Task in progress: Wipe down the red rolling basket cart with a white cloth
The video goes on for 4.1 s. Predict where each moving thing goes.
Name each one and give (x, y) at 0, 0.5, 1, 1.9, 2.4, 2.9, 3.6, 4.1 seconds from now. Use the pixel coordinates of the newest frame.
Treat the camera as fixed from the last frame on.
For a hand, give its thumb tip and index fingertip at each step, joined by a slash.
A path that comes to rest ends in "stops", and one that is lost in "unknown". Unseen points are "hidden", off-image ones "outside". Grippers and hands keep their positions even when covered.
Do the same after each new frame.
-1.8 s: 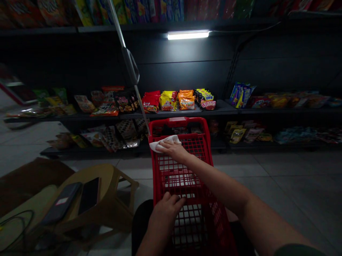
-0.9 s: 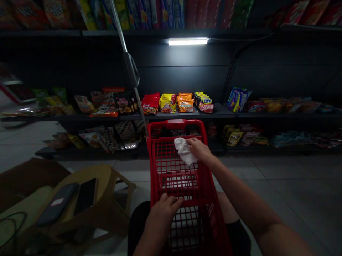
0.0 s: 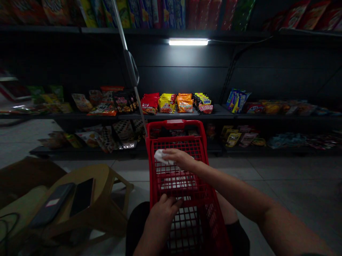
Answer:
white cloth: (162, 156) (159, 172) (187, 159) (206, 219) (208, 178) (189, 207) (209, 147) (207, 201)
right hand: (170, 161)/(162, 159) (166, 180)/(155, 183) (187, 160)/(181, 156) (204, 207)/(201, 209) (210, 179)/(203, 174) (193, 215)/(183, 209) (209, 150)/(205, 145) (208, 204)/(207, 205)

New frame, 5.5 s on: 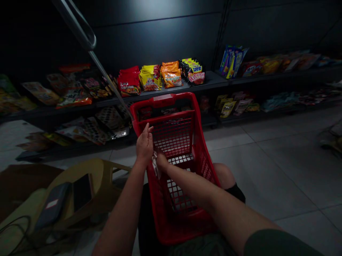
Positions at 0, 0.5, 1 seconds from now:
red basket cart: (175, 164) (173, 156) (174, 155)
left hand: (150, 134)/(148, 123) (142, 134)/(141, 124) (144, 132)/(143, 124)

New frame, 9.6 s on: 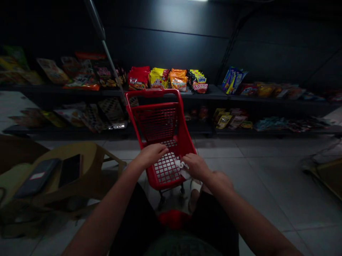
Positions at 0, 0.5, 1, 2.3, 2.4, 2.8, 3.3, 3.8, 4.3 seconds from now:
red basket cart: (161, 139) (152, 126) (153, 125) (158, 124) (158, 123) (161, 122) stops
white cloth: (182, 168) (166, 148) (187, 146) (176, 161) (176, 161) (176, 161) (179, 159) (176, 160) (173, 166)
left hand: (169, 149)/(166, 154) (159, 146)/(158, 148) (168, 144)/(162, 148) (179, 147)/(178, 145) (179, 147)/(179, 146) (179, 146)/(179, 146) (178, 148)/(178, 147) (180, 147)/(179, 146) (181, 145)/(180, 144)
right hand: (182, 165)/(183, 164) (165, 151)/(163, 150) (188, 147)/(190, 140) (181, 155)/(182, 151) unknown

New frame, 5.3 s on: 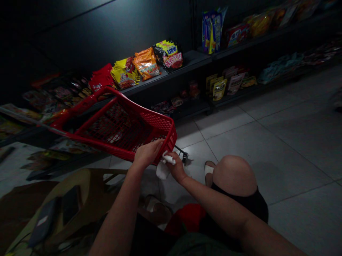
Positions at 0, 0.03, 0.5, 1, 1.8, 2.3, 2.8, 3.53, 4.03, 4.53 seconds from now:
red basket cart: (123, 128) (123, 128) (123, 129) (125, 129) (124, 131) (122, 132) (120, 135) (127, 140) (139, 132) (146, 129)
white cloth: (164, 166) (166, 166) (172, 159) (175, 156) (179, 153) (179, 147) (175, 144) (157, 129) (166, 156) (155, 154)
left hand: (162, 144)/(164, 142) (162, 144)/(164, 142) (163, 145)/(164, 142) (163, 146)/(165, 144) (163, 153)/(165, 150) (165, 163)/(164, 155) (163, 171)/(166, 164) (157, 185)/(164, 176) (137, 153)/(143, 148) (148, 150)/(155, 143)
right hand: (167, 163)/(167, 157) (168, 162)/(168, 157) (172, 155)/(172, 152) (175, 151)/(175, 147) (179, 147)/(179, 145) (180, 145)/(180, 141) (176, 141)/(176, 136) (158, 130)/(154, 130) (166, 151)/(165, 146) (156, 162)/(156, 150)

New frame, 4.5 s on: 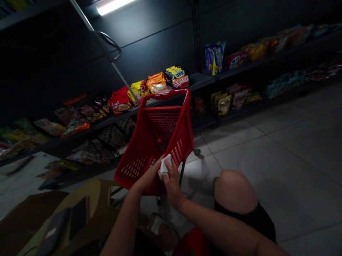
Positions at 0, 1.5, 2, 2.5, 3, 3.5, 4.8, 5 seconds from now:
white cloth: (165, 166) (161, 182) (162, 173) (168, 168) (167, 162) (173, 156) (179, 162) (177, 152)
right hand: (165, 174)/(166, 162) (166, 190)/(162, 181) (164, 181)/(162, 172) (167, 175)/(166, 168) (166, 172)/(163, 161) (171, 161)/(174, 152) (179, 158)/(181, 153) (176, 158)/(176, 150)

